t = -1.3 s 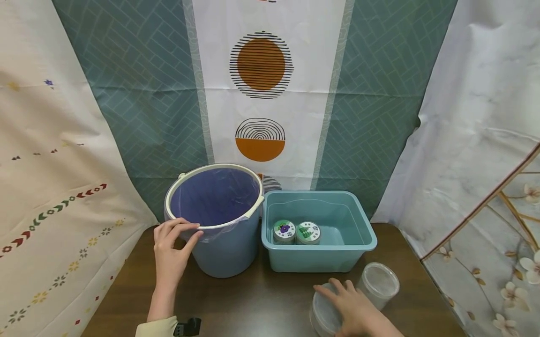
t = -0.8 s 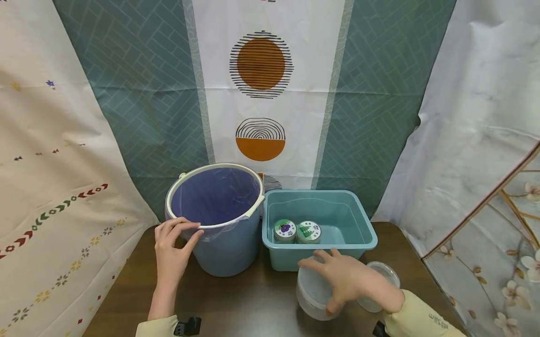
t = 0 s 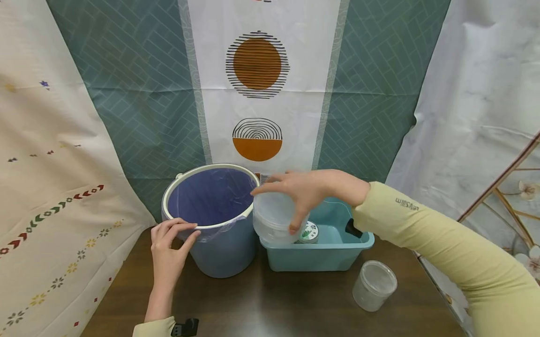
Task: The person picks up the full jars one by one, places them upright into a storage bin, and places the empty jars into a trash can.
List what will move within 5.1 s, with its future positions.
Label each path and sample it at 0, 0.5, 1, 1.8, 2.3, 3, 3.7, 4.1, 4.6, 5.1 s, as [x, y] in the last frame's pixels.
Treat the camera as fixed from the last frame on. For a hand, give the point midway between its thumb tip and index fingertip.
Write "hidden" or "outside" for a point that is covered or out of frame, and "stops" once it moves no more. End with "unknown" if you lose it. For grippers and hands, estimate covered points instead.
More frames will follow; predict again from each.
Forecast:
wide translucent plastic jar: [276, 217] [238, 184] [216, 168] [221, 178] [223, 178] hidden hidden hidden hidden hidden
right hand: [267, 215] [227, 181] [202, 163] [207, 173] [209, 171] unknown

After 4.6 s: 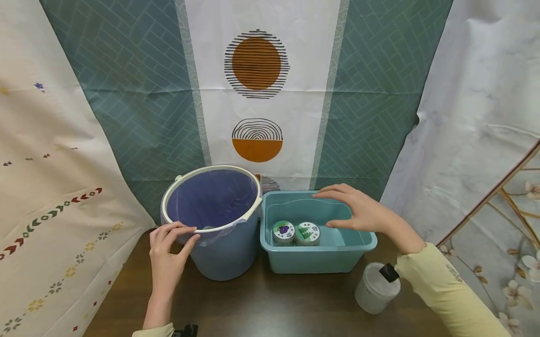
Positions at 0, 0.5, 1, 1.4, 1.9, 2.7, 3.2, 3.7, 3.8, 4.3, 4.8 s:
tall clear plastic jar: [376, 288] [376, 288] [376, 288] [374, 287] [373, 291] [329, 283] [282, 225] [239, 180] [235, 177] [235, 181] [237, 181]
right hand: [318, 212] [351, 249] [363, 271] [362, 277] [364, 284] [318, 272] [271, 213] [224, 166] [220, 164] [219, 170] [220, 171]

